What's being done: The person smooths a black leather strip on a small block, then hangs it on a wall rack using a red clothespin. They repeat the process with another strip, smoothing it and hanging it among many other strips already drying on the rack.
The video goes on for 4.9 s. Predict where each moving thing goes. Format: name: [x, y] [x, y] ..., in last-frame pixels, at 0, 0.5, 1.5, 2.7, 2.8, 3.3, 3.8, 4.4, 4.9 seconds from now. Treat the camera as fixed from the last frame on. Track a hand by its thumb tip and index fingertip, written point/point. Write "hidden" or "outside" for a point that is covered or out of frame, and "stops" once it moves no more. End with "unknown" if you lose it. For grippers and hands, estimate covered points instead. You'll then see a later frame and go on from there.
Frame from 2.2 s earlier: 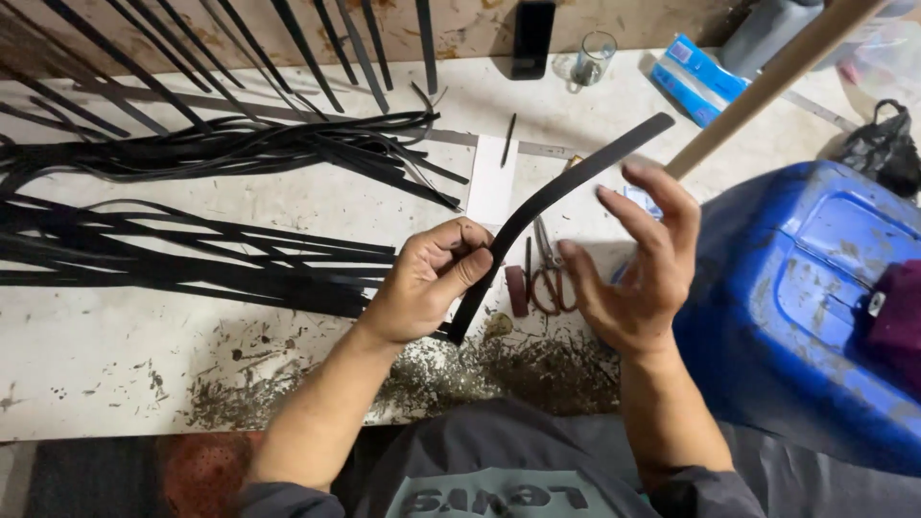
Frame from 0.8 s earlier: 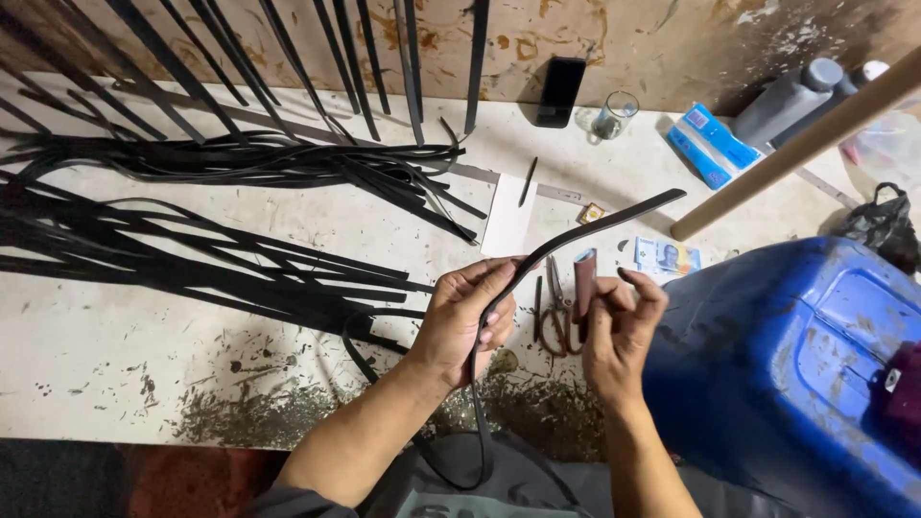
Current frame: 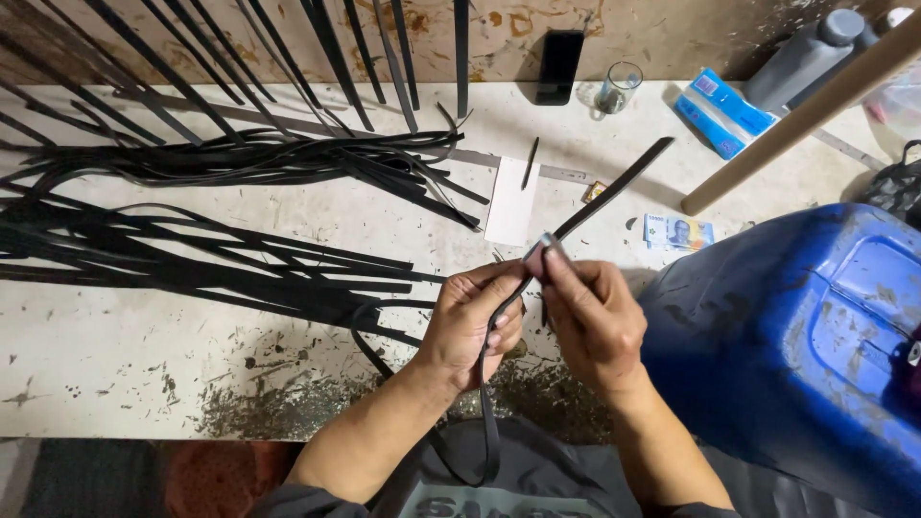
black leather strip: [488, 334] [489, 335] [503, 334] [496, 350] [497, 348] [491, 353] [490, 355] [485, 353] [490, 345]
reddish-brown sandpaper block: [543, 258] [544, 258] [588, 257] [549, 254] [553, 248] [521, 298] [518, 303] [531, 283] [589, 251]
left hand: [516, 274]/[534, 265] [517, 272]/[533, 267] [530, 277]/[546, 272] [525, 286]/[549, 289] [525, 284]/[547, 293] [520, 268]/[537, 279] [514, 269]/[530, 282] [506, 272]/[522, 281] [511, 278]/[532, 283]
right hand: [552, 283]/[546, 254] [563, 281]/[552, 259] [537, 290]/[605, 211] [560, 274]/[556, 235] [563, 266]/[556, 233] [536, 324]/[521, 294] [533, 327]/[508, 302] [539, 307]/[519, 281] [556, 263]/[589, 213]

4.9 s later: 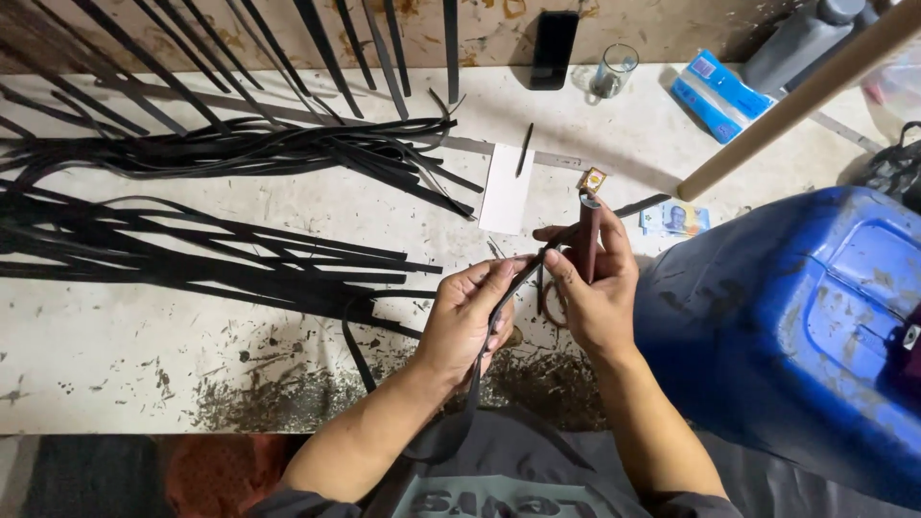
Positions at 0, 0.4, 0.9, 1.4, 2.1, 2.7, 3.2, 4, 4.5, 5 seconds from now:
black leather strip: [486, 334] [475, 341] [520, 284] [541, 267] [537, 277] [491, 326] [487, 331] [489, 332] [481, 332] [478, 341]
reddish-brown sandpaper block: [587, 237] [589, 232] [629, 226] [642, 229] [654, 233] [624, 235] [532, 278] [578, 247] [589, 232] [583, 243]
left hand: [508, 266]/[529, 271] [507, 289]/[521, 286] [517, 304]/[525, 292] [533, 285]/[543, 275] [551, 257]/[565, 269] [555, 256]/[547, 285] [549, 245]/[546, 272] [547, 250]/[536, 281] [540, 249]/[535, 279] [540, 247]/[532, 278]
right hand: [554, 250]/[587, 198] [562, 243]/[587, 204] [600, 228]/[617, 204] [607, 233]/[632, 204] [616, 231]/[635, 206] [626, 252]/[643, 207] [546, 300]/[534, 278] [580, 268]/[571, 247] [600, 254]/[585, 232] [583, 269]/[571, 239]

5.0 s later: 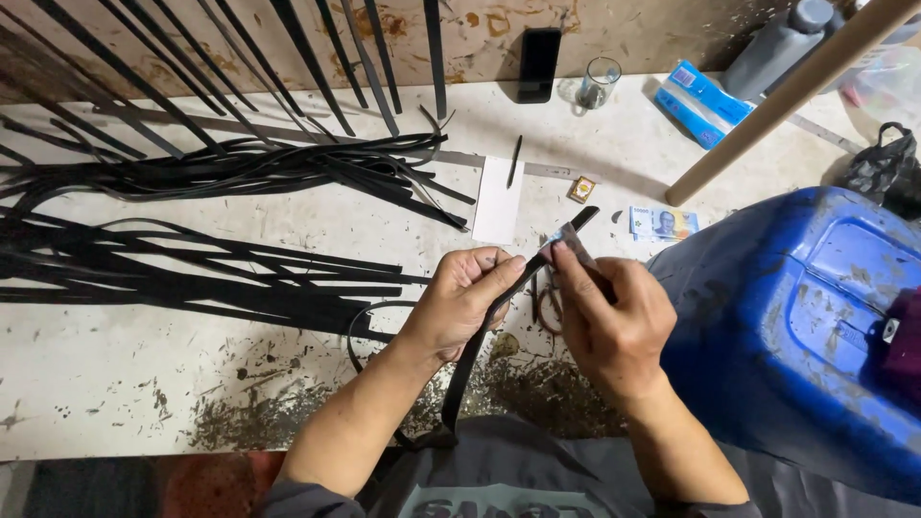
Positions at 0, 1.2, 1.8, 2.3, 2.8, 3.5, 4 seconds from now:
reddish-brown sandpaper block: [567, 250] [629, 238] [567, 263] [553, 271] [589, 237] [604, 246] [556, 261]
left hand: [527, 256]/[521, 286] [549, 258]/[543, 291] [545, 261]/[536, 296] [538, 263]/[532, 295] stops
right hand: [569, 276]/[556, 247] [638, 243]/[628, 213] [562, 276]/[561, 253] [562, 296]/[550, 276] [596, 260]/[596, 233] [598, 268]/[601, 237] [558, 280]/[557, 258]

